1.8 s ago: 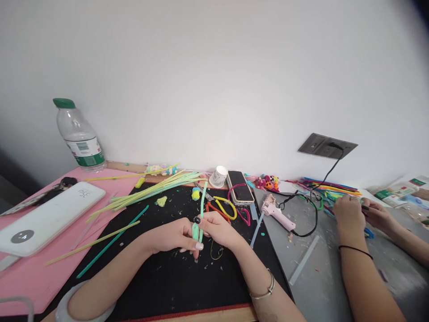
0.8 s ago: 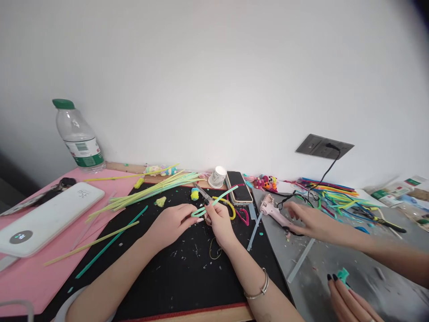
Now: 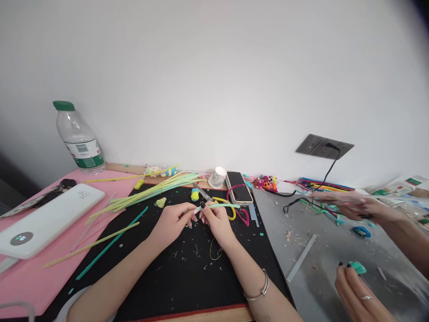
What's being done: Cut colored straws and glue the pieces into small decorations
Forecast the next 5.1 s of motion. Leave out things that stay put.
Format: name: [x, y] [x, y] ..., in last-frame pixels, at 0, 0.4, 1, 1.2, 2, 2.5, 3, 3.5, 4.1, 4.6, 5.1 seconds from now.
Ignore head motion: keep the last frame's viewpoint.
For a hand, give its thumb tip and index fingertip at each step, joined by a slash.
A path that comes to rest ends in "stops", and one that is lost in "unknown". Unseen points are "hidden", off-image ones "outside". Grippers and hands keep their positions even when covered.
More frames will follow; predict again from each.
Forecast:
long mint green pipe cleaner: [214, 207] [180, 188] [173, 186] [172, 185] [178, 181] [192, 188] [192, 191] hidden hidden hidden hidden
orange and yellow scissors: [210, 201] [211, 201] [212, 202] [212, 201] [205, 209] [205, 213] [206, 215] [208, 206] [215, 198] stops
left hand: [196, 210]/[199, 215] [180, 194]/[180, 199] [174, 190]/[176, 195] [172, 189]/[175, 194] [175, 191]/[178, 196] [183, 197]/[185, 204] [184, 197]/[185, 206] [178, 197]/[179, 208] [181, 192]/[183, 190] [195, 188]/[190, 194] [172, 181]/[168, 190]
right hand: [204, 204]/[203, 217] [215, 214]/[214, 199] [221, 217]/[220, 208] [220, 215]/[221, 212] [203, 220]/[214, 221] [203, 223]/[213, 224] [208, 226]/[217, 225] [208, 214]/[218, 219] [216, 207]/[223, 213] [215, 206]/[220, 213] [215, 210]/[219, 206]

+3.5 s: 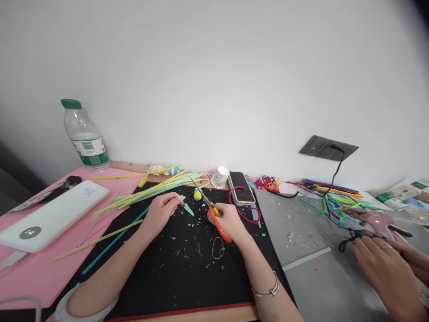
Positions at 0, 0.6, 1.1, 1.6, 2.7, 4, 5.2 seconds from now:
long mint green pipe cleaner: hidden hidden hidden hidden [201, 203] [204, 208] [207, 220]
short mint pipe cleaner piece: [189, 210] [189, 210] [189, 210] [189, 210] [192, 196] [192, 198] [205, 222]
orange and yellow scissors: [211, 206] [217, 197] [218, 199] [216, 199] stops
left hand: [181, 196]/[183, 207] [184, 191]/[186, 189] [198, 187]/[193, 193] [176, 180]/[171, 189] [200, 196]/[198, 205] [203, 203]/[198, 214] [209, 230]/[202, 239]
right hand: [211, 214]/[221, 219] [219, 206]/[225, 213] [217, 206]/[222, 213] [217, 210]/[221, 206] [209, 202]/[210, 208] [210, 204]/[212, 209] [206, 210]/[212, 216]

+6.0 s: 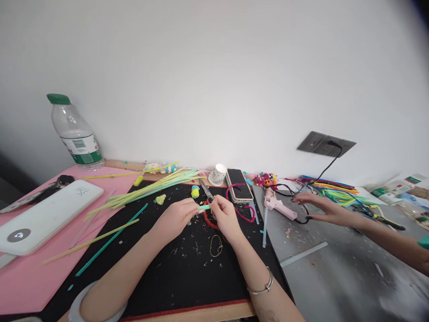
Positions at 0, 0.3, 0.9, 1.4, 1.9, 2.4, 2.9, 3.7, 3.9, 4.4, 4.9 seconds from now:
long mint green pipe cleaner: [204, 207] [203, 206] [202, 204] [188, 205] [188, 206] [188, 206] [188, 206] [188, 206] [188, 206] hidden hidden
teal pipe cleaner: [113, 238] [113, 238] [113, 238] [113, 238] [113, 238] [113, 238] [123, 215] [140, 175] [149, 174] [199, 202] [214, 202]
left hand: [200, 208]/[193, 221] [199, 205]/[196, 217] [194, 203]/[200, 202] [185, 202]/[189, 206] [170, 189]/[172, 183] [173, 192]/[177, 188] [163, 198]/[156, 202] [139, 171]/[137, 165] [135, 168]/[140, 170] [187, 191]/[190, 196] [193, 196]/[196, 199]
right hand: [210, 201]/[216, 211] [210, 201]/[214, 211] [209, 202]/[210, 211] [215, 198]/[215, 207] [215, 198]/[213, 207] [215, 199]/[213, 208] [215, 199]/[212, 207] [213, 199]/[212, 209] [211, 200]/[211, 210] [212, 200]/[212, 202] [211, 200]/[209, 198]

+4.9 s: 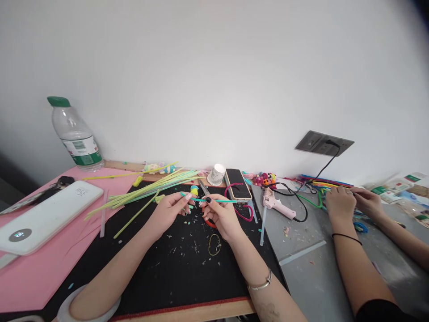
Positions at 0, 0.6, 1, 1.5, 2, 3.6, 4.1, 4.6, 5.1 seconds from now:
short mint pipe cleaner piece: hidden hidden [191, 200] [191, 201] [193, 203] hidden [182, 196] [187, 202] [195, 228]
teal pipe cleaner: [211, 201] [213, 200] [212, 201] [213, 205] [213, 205] [213, 208] [206, 206] [210, 204] [199, 213]
left hand: [192, 195]/[195, 198] [182, 204]/[179, 206] [192, 205]/[188, 203] [191, 201]/[184, 203] [191, 199]/[192, 199] unknown
right hand: [210, 199]/[207, 197] [213, 196]/[211, 201] [207, 201]/[208, 201] [203, 204]/[209, 206] [203, 205]/[208, 206] [198, 206]/[201, 206] [200, 204]/[200, 211] [205, 201]/[209, 216] [195, 219]/[203, 230]

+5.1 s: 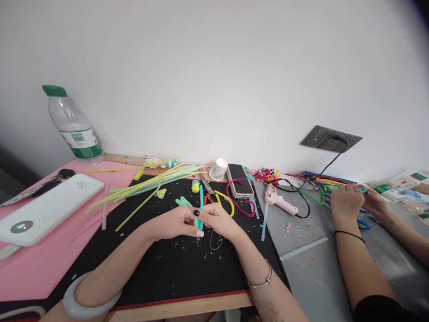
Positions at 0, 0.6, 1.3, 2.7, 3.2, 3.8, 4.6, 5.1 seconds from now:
short mint pipe cleaner piece: [196, 223] [191, 211] [174, 187] stops
teal pipe cleaner: [201, 207] [213, 202] [211, 200] [214, 199] [205, 201] [194, 196] [187, 194] [194, 202]
left hand: [204, 235]/[196, 233] [200, 224]/[190, 229] [205, 211]/[209, 204] [196, 204]/[201, 206] [202, 200]/[203, 203] [191, 189]/[193, 191] [199, 197]/[196, 202] [204, 209]/[199, 214]
right hand: [197, 214]/[204, 225] [210, 197]/[219, 210] [209, 195]/[210, 212] [207, 195]/[212, 211] [205, 196]/[202, 210] [207, 195]/[209, 209] [202, 199]/[202, 207] [203, 201]/[206, 203]

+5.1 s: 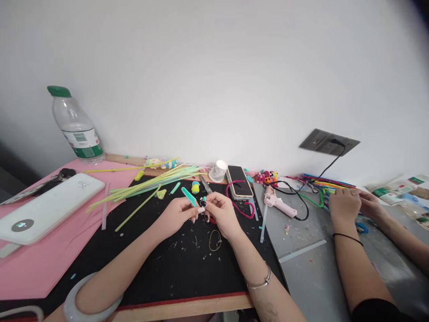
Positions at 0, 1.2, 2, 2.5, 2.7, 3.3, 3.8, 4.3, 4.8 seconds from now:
orange and yellow scissors: [210, 193] [210, 193] [210, 193] [210, 193] [210, 193] [212, 195] [213, 190] [208, 197] [207, 203]
teal pipe cleaner: [194, 203] [197, 205] [202, 203] [204, 201] [205, 200] [192, 185] [184, 178] [178, 175] [190, 182]
left hand: [204, 209]/[199, 215] [197, 196]/[196, 198] [202, 206]/[205, 204] [199, 201]/[202, 199] [200, 199]/[202, 198] [191, 193]/[190, 203] [185, 187]/[185, 193] [177, 183]/[180, 187] [187, 189]/[188, 195]
right hand: [203, 202]/[206, 204] [204, 203]/[207, 203] [206, 195]/[206, 208] [209, 194]/[211, 206] [211, 195]/[214, 206] [214, 200]/[214, 199] [219, 208]/[221, 203] [206, 207]/[217, 211] [204, 212]/[215, 216]

